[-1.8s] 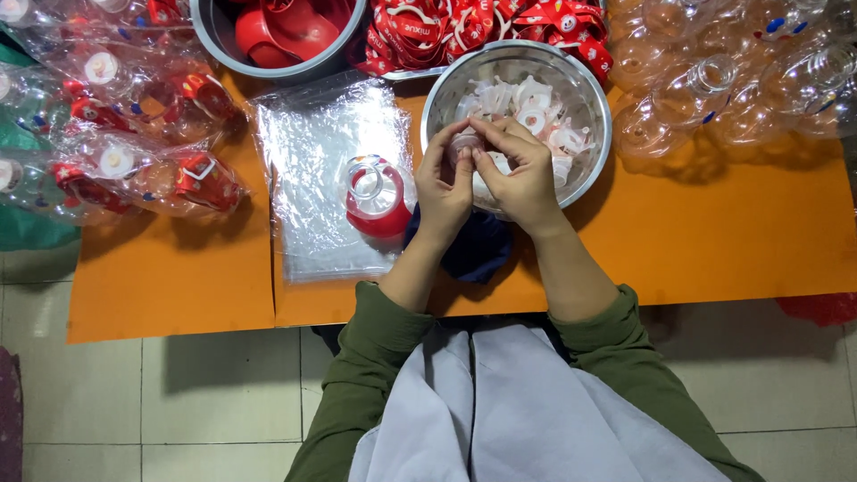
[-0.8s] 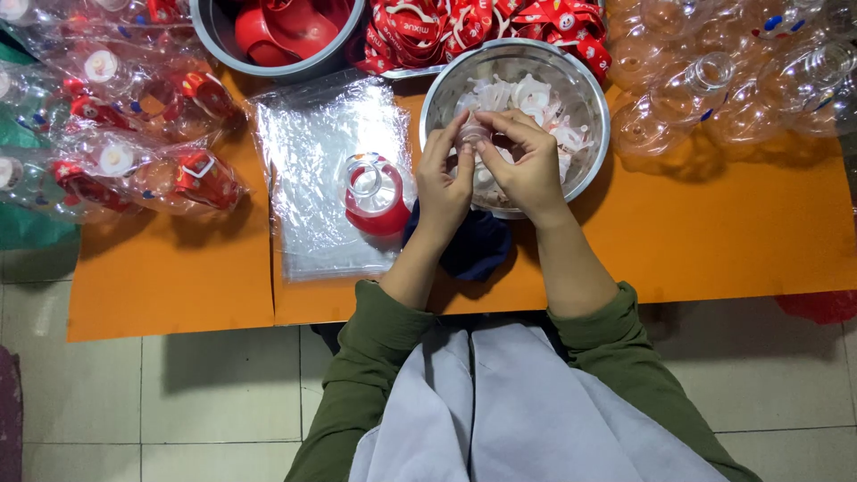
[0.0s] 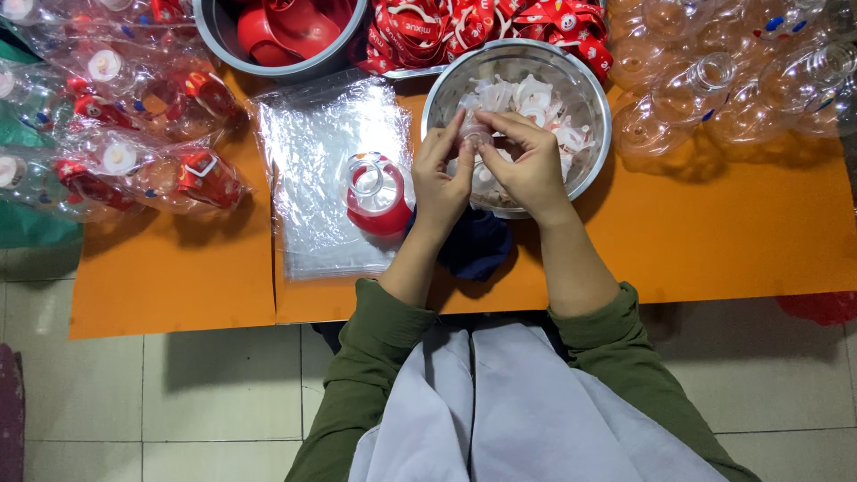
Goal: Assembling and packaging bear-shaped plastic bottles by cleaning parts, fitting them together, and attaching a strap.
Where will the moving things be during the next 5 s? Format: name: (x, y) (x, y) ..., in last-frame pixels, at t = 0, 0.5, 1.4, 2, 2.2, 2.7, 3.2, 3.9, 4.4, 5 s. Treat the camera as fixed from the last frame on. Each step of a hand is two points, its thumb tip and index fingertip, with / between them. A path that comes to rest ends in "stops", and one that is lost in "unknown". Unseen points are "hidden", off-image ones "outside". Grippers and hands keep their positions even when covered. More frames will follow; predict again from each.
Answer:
translucent white bottle cap: (474, 134) (472, 133) (466, 139) (468, 137) (471, 135) (471, 136) (468, 137) (471, 131) (453, 164) (438, 141)
left hand: (467, 141)/(461, 107) (466, 146)/(460, 112) (468, 142)/(463, 117) (465, 141)/(458, 116) (468, 143)/(460, 113) (468, 145)/(460, 112) (465, 142)/(457, 113) (464, 142)/(458, 109) (466, 173)/(477, 141) (423, 140)/(428, 118)
right hand: (476, 143)/(478, 112) (479, 144)/(477, 113) (478, 140)/(473, 117) (478, 141)/(474, 118) (480, 143)/(478, 116) (481, 141)/(478, 117) (477, 143)/(472, 120) (478, 138)/(475, 115) (501, 136)/(489, 115) (463, 189)/(469, 129)

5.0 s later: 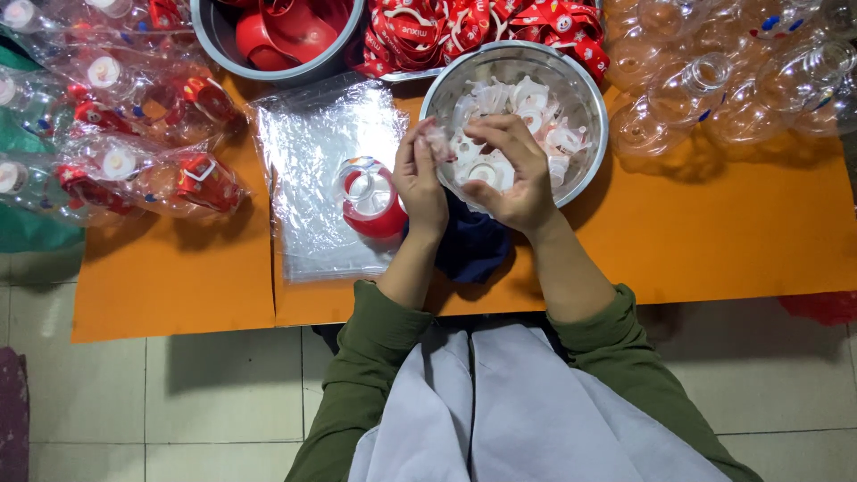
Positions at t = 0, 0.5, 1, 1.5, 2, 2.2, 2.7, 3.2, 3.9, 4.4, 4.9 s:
translucent white bottle cap: (435, 142) (462, 142) (472, 138) (475, 134) (456, 155) (456, 158) (430, 184) (361, 180) (355, 180) (360, 176) (356, 182)
left hand: (420, 141)/(425, 119) (454, 146)/(448, 114) (466, 148)/(456, 117) (463, 147)/(456, 118) (455, 146)/(469, 130) (450, 164)/(466, 147) (392, 241)/(390, 232) (394, 181)/(354, 162) (385, 178)/(346, 165) (399, 188)/(345, 165) (387, 187)/(348, 169)
right hand: (458, 190)/(464, 129) (470, 152)/(467, 117) (470, 144)/(474, 119) (472, 140)/(477, 114) (436, 184)/(449, 121) (428, 185)/(444, 131) (413, 204)/(432, 153) (353, 190)/(351, 157) (347, 194)/(338, 166) (355, 195)/(346, 160) (355, 200)/(341, 165)

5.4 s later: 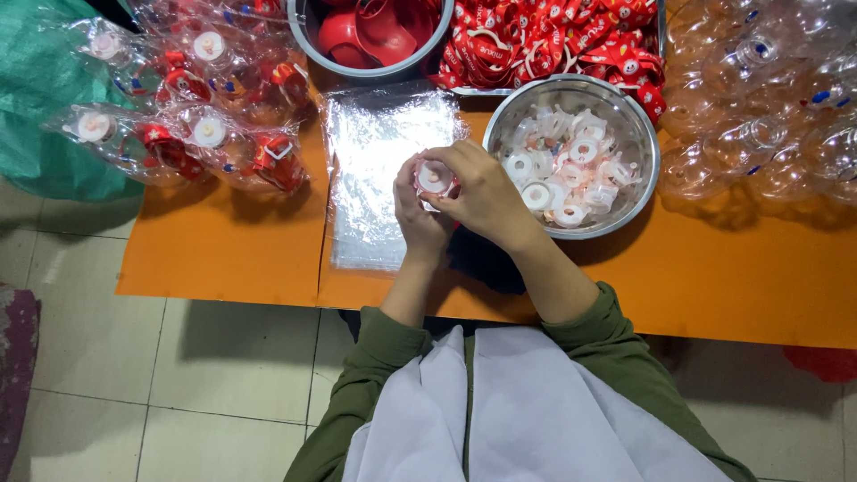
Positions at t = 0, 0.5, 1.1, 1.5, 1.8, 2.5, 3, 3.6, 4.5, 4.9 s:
translucent white bottle cap: (433, 177) (438, 177) (459, 179) (543, 163) (571, 153) (548, 154) (551, 155) (555, 153) (534, 157) (540, 161)
left hand: (462, 187)/(415, 161) (466, 182)/(429, 165) (468, 193)/(426, 160) (514, 233)/(508, 208) (557, 168)/(549, 138) (540, 156)/(543, 140) (544, 152)/(547, 140) (548, 155)/(549, 133) (524, 165)/(548, 140) (551, 162)/(559, 145)
right hand: (417, 194)/(421, 154) (428, 193)/(436, 155) (448, 194)/(460, 154) (528, 200)/(551, 140) (572, 159)/(576, 137) (556, 161)/(559, 129) (560, 157)/(555, 134) (581, 151)/(580, 129) (578, 172)/(588, 171) (580, 154)/(583, 154)

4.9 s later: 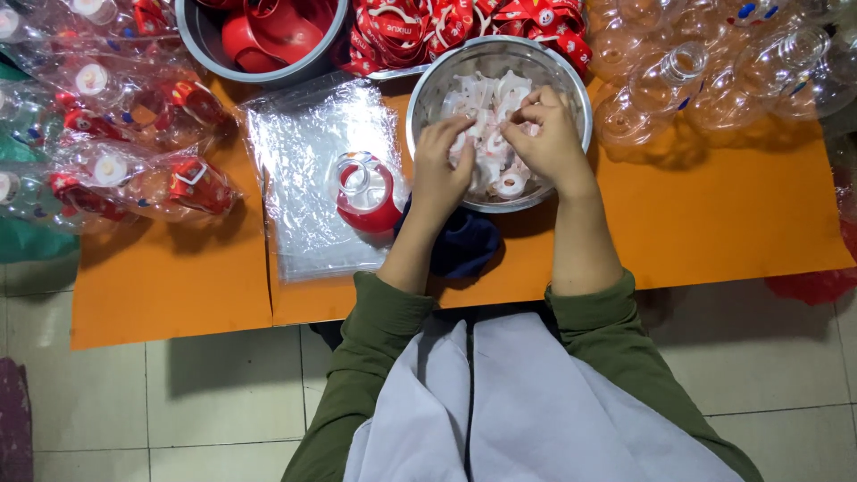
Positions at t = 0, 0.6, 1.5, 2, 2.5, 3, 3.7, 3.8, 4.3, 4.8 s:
translucent white bottle cap: (459, 141) (465, 135) (474, 125) (453, 133) (454, 137) (458, 138) (423, 134) (421, 137) (419, 142) (432, 146)
left hand: (470, 140)/(474, 121) (493, 162)/(493, 145) (452, 144)/(459, 109) (462, 137)/(450, 112) (464, 135)/(461, 117) (455, 145)/(464, 115) (447, 138)/(405, 96) (446, 142)/(402, 99) (446, 147)/(407, 108) (458, 167)/(422, 116)
right hand: (503, 126)/(508, 124) (503, 157)/(512, 152) (499, 123)/(495, 120) (528, 105)/(525, 89) (515, 98)/(513, 91) (493, 117)/(486, 121) (460, 224)/(456, 213) (457, 248)/(457, 224) (455, 262)/(457, 251) (452, 227)/(473, 236)

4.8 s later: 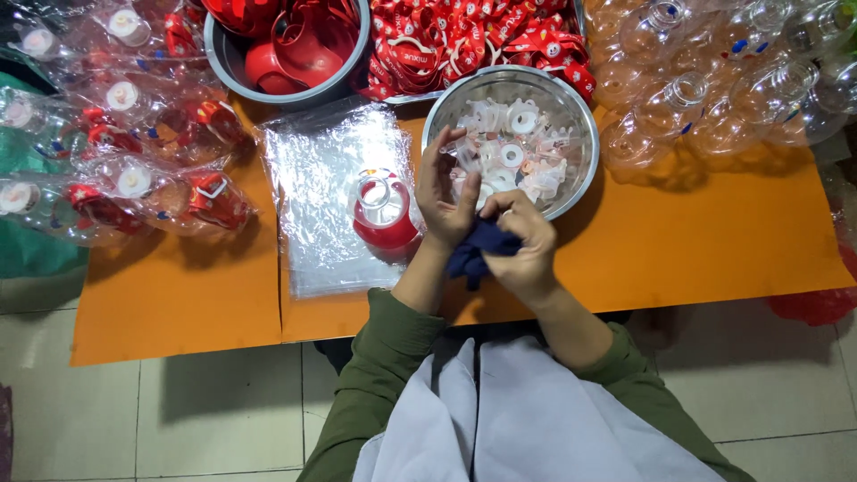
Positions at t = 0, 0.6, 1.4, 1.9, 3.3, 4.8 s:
navy blue cloth: (483, 246) (499, 183) (487, 178) (489, 175) (479, 179) (488, 174)
left hand: (480, 175)/(446, 127) (471, 180)/(453, 137) (462, 172)/(464, 127) (461, 177)/(463, 128) (445, 164)/(451, 119) (458, 164)/(464, 131)
right hand: (471, 233)/(492, 242) (502, 159)/(511, 157) (484, 169)/(477, 164) (491, 155)/(484, 153) (471, 175)/(475, 168) (490, 152)/(492, 152)

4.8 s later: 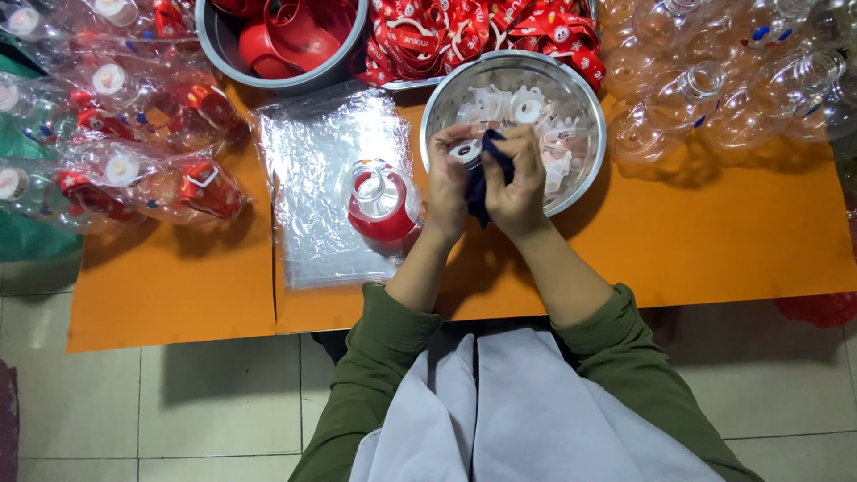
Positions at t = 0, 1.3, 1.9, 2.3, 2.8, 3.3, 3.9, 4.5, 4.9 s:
translucent white bottle cap: (465, 151) (456, 149) (463, 148) (460, 146) (463, 145) (460, 141) (470, 156) (444, 164) (447, 161)
navy blue cloth: (485, 175) (471, 178) (466, 194) (466, 200) (467, 187) (459, 179) (513, 172) (461, 193) (467, 185)
left hand: (454, 163)/(462, 126) (424, 147)/(455, 112) (435, 153)/(455, 113) (432, 147)/(452, 107) (434, 158)/(452, 113) (434, 152)/(453, 112) (470, 175)/(463, 119) (404, 153)/(458, 142) (412, 152)/(461, 138)
right hand: (488, 151)/(490, 150) (471, 160)/(470, 156) (466, 162)/(457, 161) (463, 166)/(456, 162) (474, 167)/(468, 150) (465, 163)/(456, 158) (532, 154)/(524, 141) (457, 178)/(452, 180) (469, 164)/(465, 170)

